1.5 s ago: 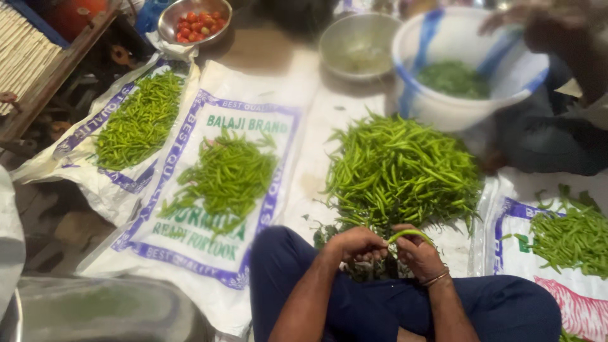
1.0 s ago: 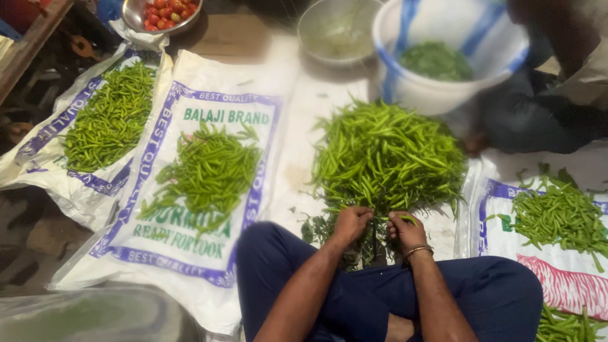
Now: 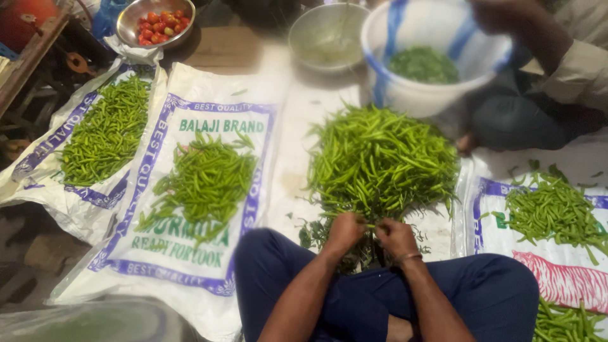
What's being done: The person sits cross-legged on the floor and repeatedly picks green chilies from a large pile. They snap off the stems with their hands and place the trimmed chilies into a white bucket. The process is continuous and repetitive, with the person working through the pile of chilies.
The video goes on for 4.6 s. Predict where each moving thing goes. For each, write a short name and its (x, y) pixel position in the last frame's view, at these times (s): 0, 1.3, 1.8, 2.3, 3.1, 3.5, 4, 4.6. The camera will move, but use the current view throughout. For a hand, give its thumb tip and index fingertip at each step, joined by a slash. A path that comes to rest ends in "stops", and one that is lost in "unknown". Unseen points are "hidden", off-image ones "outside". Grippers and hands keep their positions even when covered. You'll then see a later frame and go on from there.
green chili: hidden hidden hidden (374, 221) (383, 230) hidden hidden hidden
green chili: hidden hidden hidden hidden hidden hidden (387, 222) (399, 215)
left hand: (367, 225)/(364, 219) (362, 215)/(364, 215) (352, 215)/(344, 217) (370, 218)/(367, 219) (364, 229)/(358, 228) (320, 199)/(321, 200) (373, 230)/(374, 237) (369, 209)/(368, 208)
right hand: (380, 225)/(382, 221) (395, 214)/(392, 209) (407, 216)/(399, 206) (383, 221)/(381, 215) (379, 230)/(382, 226) (416, 234)/(401, 207) (380, 227)/(378, 219) (388, 214)/(388, 212)

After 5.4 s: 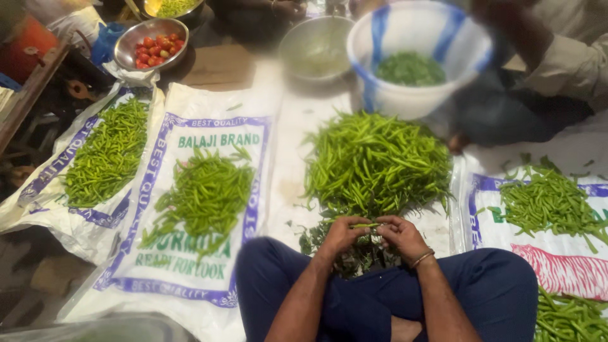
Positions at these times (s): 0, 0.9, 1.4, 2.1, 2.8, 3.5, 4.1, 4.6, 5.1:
green chili: hidden hidden (388, 226) (403, 227) (368, 228) hidden hidden hidden hidden
green chili: hidden hidden hidden hidden hidden hidden (362, 223) (370, 233) hidden
left hand: (370, 229)/(371, 221) (321, 215)/(321, 216) (366, 222)/(367, 217) (367, 229)/(366, 228) (369, 231)/(369, 224) (304, 199)/(302, 199) (345, 216)/(347, 216) (364, 226)/(366, 230) (350, 220)/(348, 219)
right hand: (380, 227)/(376, 220) (406, 213)/(407, 207) (375, 229)/(375, 221) (386, 222)/(387, 227) (386, 226)/(385, 225) (475, 211)/(465, 210) (379, 233)/(373, 229) (376, 239)/(374, 234) (477, 220)/(451, 215)

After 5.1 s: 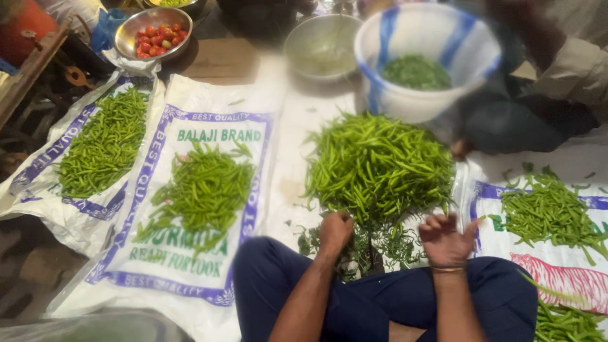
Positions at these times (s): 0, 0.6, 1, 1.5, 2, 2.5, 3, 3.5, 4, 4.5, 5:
green chili: hidden hidden hidden hidden (377, 223) (382, 228) (387, 229) (368, 225) hidden hidden hidden
left hand: (349, 219)/(347, 218) (352, 195)/(350, 192) (343, 201)/(344, 197) (347, 200)/(348, 199) (367, 216)/(368, 216) (366, 222)/(363, 219) (361, 241)/(357, 238) (367, 228)/(368, 226) (332, 193)/(327, 191) (353, 198)/(352, 198) (379, 226)/(381, 226)
right hand: (478, 224)/(453, 218) (411, 222)/(405, 219) (389, 231)/(386, 228) (376, 240)/(373, 237) (392, 227)/(390, 226) (397, 227)/(397, 229) (401, 226)/(399, 230) (379, 226)/(377, 224) (450, 211)/(443, 212) (391, 223)/(390, 216) (385, 233)/(385, 227)

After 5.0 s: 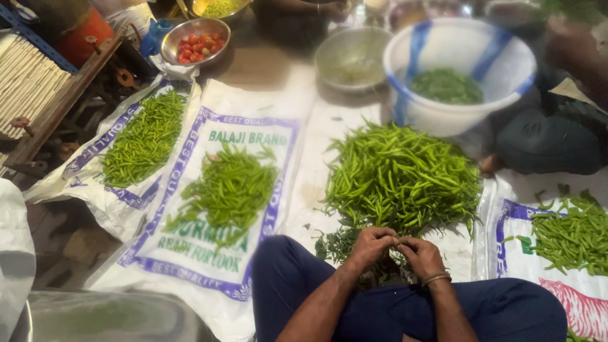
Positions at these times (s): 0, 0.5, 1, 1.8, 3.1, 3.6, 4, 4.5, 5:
green chili: hidden hidden (389, 237) (400, 252) hidden hidden hidden hidden hidden
green chili: hidden hidden hidden hidden hidden hidden (425, 242) (416, 243) (387, 236)
left hand: (393, 238)/(396, 238) (371, 194)/(364, 184) (379, 234)/(382, 230) (378, 251)/(374, 252) (355, 205)/(349, 203) (347, 211)/(350, 217) (374, 228)/(372, 233) (382, 237)/(381, 236) (388, 241)/(388, 230)
right hand: (400, 245)/(400, 240) (455, 233)/(444, 221) (400, 236)/(395, 231) (407, 244)/(409, 251) (468, 231)/(460, 231) (396, 250)/(396, 238) (406, 237)/(403, 237) (402, 239)/(401, 242) (405, 237)/(402, 231)

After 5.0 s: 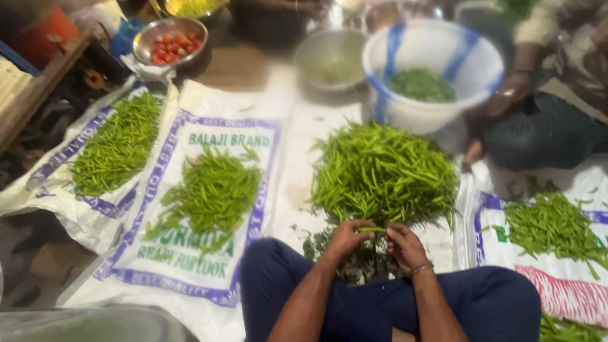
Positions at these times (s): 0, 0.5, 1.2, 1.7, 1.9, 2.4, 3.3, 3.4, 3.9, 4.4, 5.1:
green chili: hidden hidden hidden (399, 236) (387, 236) (373, 239) hidden hidden hidden hidden hidden
left hand: (373, 234)/(372, 224) (364, 230)/(361, 230) (328, 198)/(326, 197) (363, 229)/(361, 222) (368, 234)/(368, 231) (375, 242)/(374, 235) (301, 200)/(307, 204) (289, 198)/(294, 199) (330, 203)/(330, 208) (370, 239)/(364, 238) (369, 240)/(368, 238)
right hand: (388, 229)/(385, 224) (388, 239)/(388, 235) (402, 232)/(399, 228) (388, 234)/(386, 234) (389, 233)/(387, 234) (386, 237)/(382, 234) (430, 225)/(420, 223) (464, 228)/(450, 221) (399, 232)/(395, 229) (378, 238)/(376, 240) (386, 237)/(387, 239)

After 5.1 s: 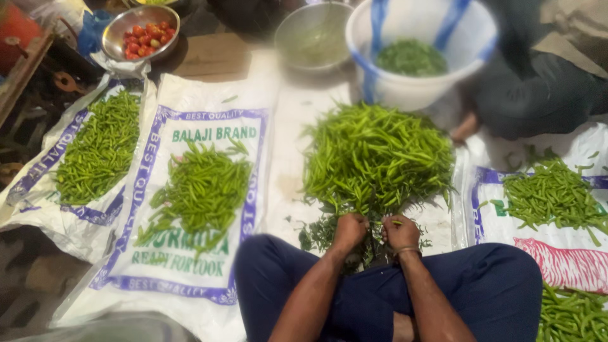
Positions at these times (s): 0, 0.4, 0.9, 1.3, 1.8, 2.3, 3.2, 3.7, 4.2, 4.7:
green chili: hidden hidden hidden hidden hidden (393, 215) (403, 225) (366, 217) hidden hidden
left hand: (367, 221)/(365, 219) (364, 212)/(362, 219) (356, 211)/(359, 204) (336, 191)/(343, 183) (339, 192)/(343, 181) (373, 220)/(370, 211) (361, 228)/(356, 230) (370, 220)/(371, 213) (288, 187)/(290, 187) (334, 199)/(329, 199)
right hand: (384, 217)/(384, 219) (383, 212)/(383, 213) (457, 202)/(455, 203) (395, 230)/(391, 216) (387, 231)/(384, 222) (384, 220)/(381, 215) (389, 219)/(388, 217) (382, 217)/(381, 214) (463, 199)/(459, 200) (395, 223)/(394, 216)

